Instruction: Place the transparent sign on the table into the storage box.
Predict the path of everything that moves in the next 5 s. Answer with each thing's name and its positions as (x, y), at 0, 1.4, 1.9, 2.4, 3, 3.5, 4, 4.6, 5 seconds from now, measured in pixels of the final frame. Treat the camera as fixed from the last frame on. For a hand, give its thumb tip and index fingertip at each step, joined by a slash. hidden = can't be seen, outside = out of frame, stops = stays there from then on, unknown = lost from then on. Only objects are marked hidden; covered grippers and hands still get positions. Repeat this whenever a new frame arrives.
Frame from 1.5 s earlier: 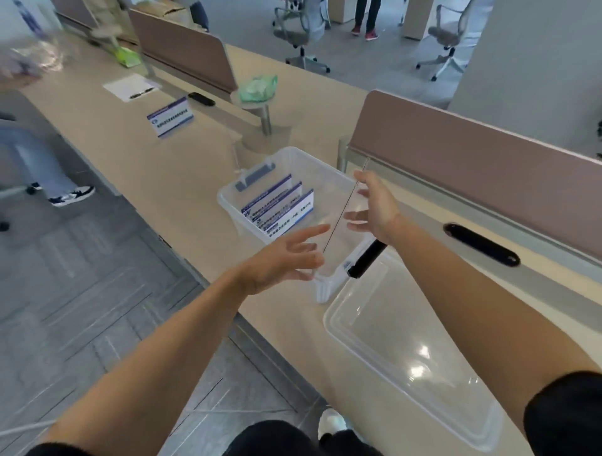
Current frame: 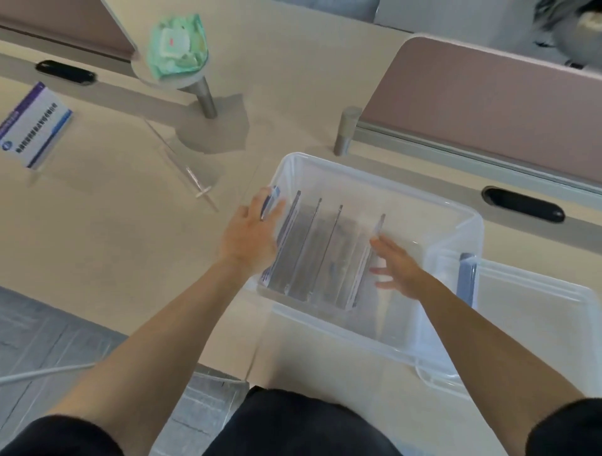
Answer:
transparent acrylic sign with purple and white card: (367, 262) (347, 263) stops
transparent acrylic sign with purple and white card: (179, 162) (179, 162) (179, 162) (179, 162) (179, 162) (184, 160) (197, 166) (198, 165) (212, 199)
left hand: (272, 238)/(282, 196) (273, 239)/(273, 190) (273, 239)/(274, 191) (252, 230)/(248, 217) (123, 211)/(127, 198) (121, 149)/(134, 122) (149, 140)/(155, 136) (153, 159)/(146, 176) (182, 249)/(188, 203)
right hand: (367, 239)/(374, 234) (348, 254)/(350, 247) (346, 254)/(348, 249) (333, 218)/(337, 213) (188, 181)/(194, 177) (168, 161)/(185, 152) (178, 159)/(178, 163) (175, 146)/(171, 150) (205, 185)/(194, 186)

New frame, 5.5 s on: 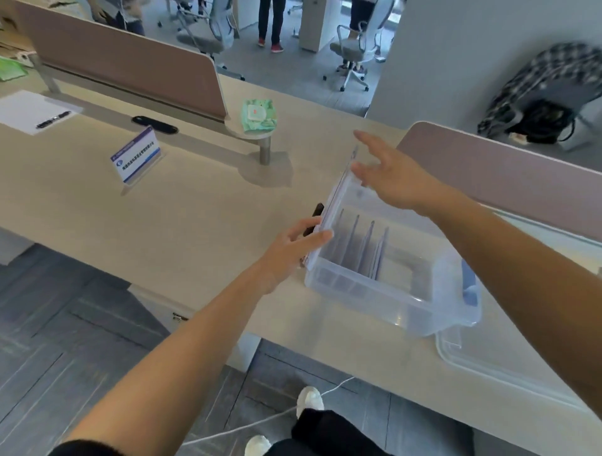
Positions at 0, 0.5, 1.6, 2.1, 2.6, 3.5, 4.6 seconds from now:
transparent acrylic sign with purple and white card: (333, 207) (412, 211) (423, 246) (400, 278) (403, 285) (396, 274) (392, 271)
left hand: (332, 234)/(330, 225) (433, 284)/(416, 209) (383, 242)/(371, 212) (336, 231)/(332, 210) (329, 229)/(334, 209) stops
right hand: (348, 164)/(355, 130) (426, 151)/(424, 150) (424, 212)/(425, 203) (397, 245)/(402, 240) (415, 248)/(412, 254) (401, 254)/(403, 253) (398, 252)/(399, 250)

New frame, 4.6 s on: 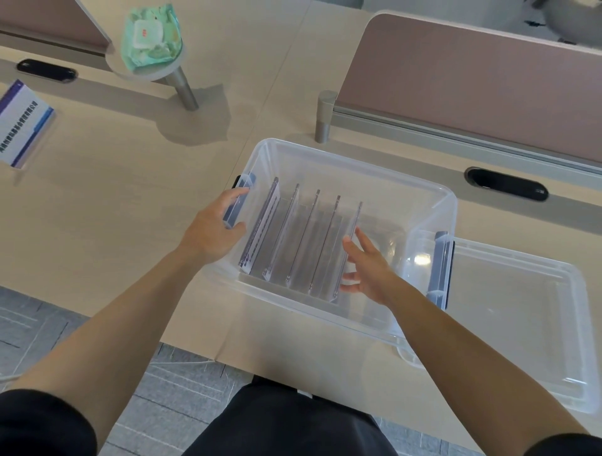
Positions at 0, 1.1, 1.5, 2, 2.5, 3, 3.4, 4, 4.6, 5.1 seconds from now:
transparent acrylic sign with purple and white card: (23, 124) (23, 124) (23, 124) (29, 130) (51, 137) (26, 132) (10, 115) (189, 139) (408, 230) (503, 260)
left hand: (243, 223)/(247, 189) (10, 245)/(12, 238) outside outside outside outside outside (135, 275)/(80, 164) outside/(302, 273) (503, 378)/(483, 282)
right hand: (343, 238)/(353, 228) (78, 200)/(91, 202) outside outside outside/(18, 79) outside/(2, 79) outside/(4, 65) (115, 49)/(173, 48) (475, 188)/(451, 138) outside/(592, 169)

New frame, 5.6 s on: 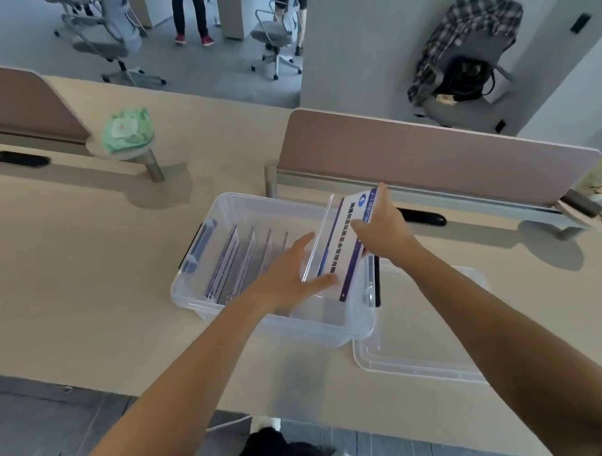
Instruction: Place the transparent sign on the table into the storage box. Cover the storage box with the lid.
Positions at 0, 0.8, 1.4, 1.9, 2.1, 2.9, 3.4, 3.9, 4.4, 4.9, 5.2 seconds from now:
transparent acrylic sign with purple and white card: (344, 243) (326, 287) (323, 283) (315, 280) (316, 279) (316, 280) (316, 264) stops
clear plastic storage box lid: (423, 320) (423, 320) (423, 320) (423, 320) (423, 320) (423, 320) (423, 320) (423, 320) (418, 312) (431, 303) (479, 265)
left hand: (339, 276)/(314, 231) (292, 294)/(285, 254) (291, 294)/(284, 252) (287, 293)/(285, 252) (286, 292)/(284, 251) (286, 293)/(285, 251) (321, 269)/(319, 244) (410, 274)/(406, 248) (399, 296)/(389, 254) (411, 281)/(398, 245) (443, 232)/(433, 211)
right hand: (354, 221)/(365, 197) (330, 269)/(337, 239) (321, 283)/(327, 239) (314, 281)/(319, 237) (315, 279)/(319, 236) (315, 280)/(320, 239) (345, 246)/(339, 243) (449, 273)/(452, 263) (441, 297)/(434, 260) (451, 283)/(449, 254) (492, 248)/(507, 222)

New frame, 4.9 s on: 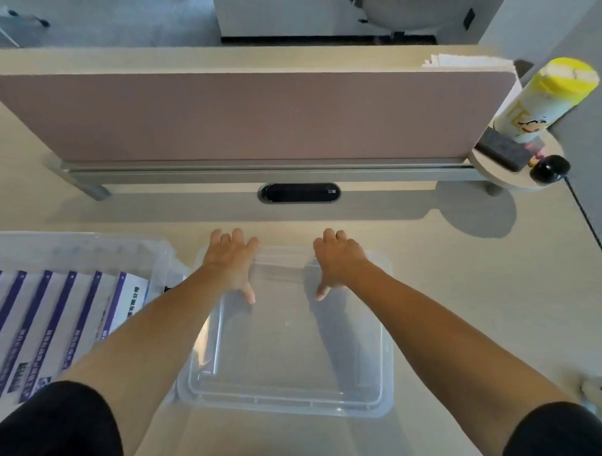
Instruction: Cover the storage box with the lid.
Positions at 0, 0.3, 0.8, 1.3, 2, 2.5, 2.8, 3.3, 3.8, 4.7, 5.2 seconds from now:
clear plastic storage box lid: (290, 327) (300, 303) (280, 455) outside outside outside outside outside outside (16, 328) (33, 325)
left hand: (256, 305)/(251, 250) (256, 253)/(242, 221) outside/(231, 426) outside outside outside outside outside outside outside outside
right hand: (316, 297)/(324, 249) (330, 267)/(352, 224) outside/(343, 437) outside outside/(158, 421) outside outside/(4, 428) outside/(11, 432) outside/(0, 365) (95, 295)/(127, 265) (134, 282)/(183, 309)

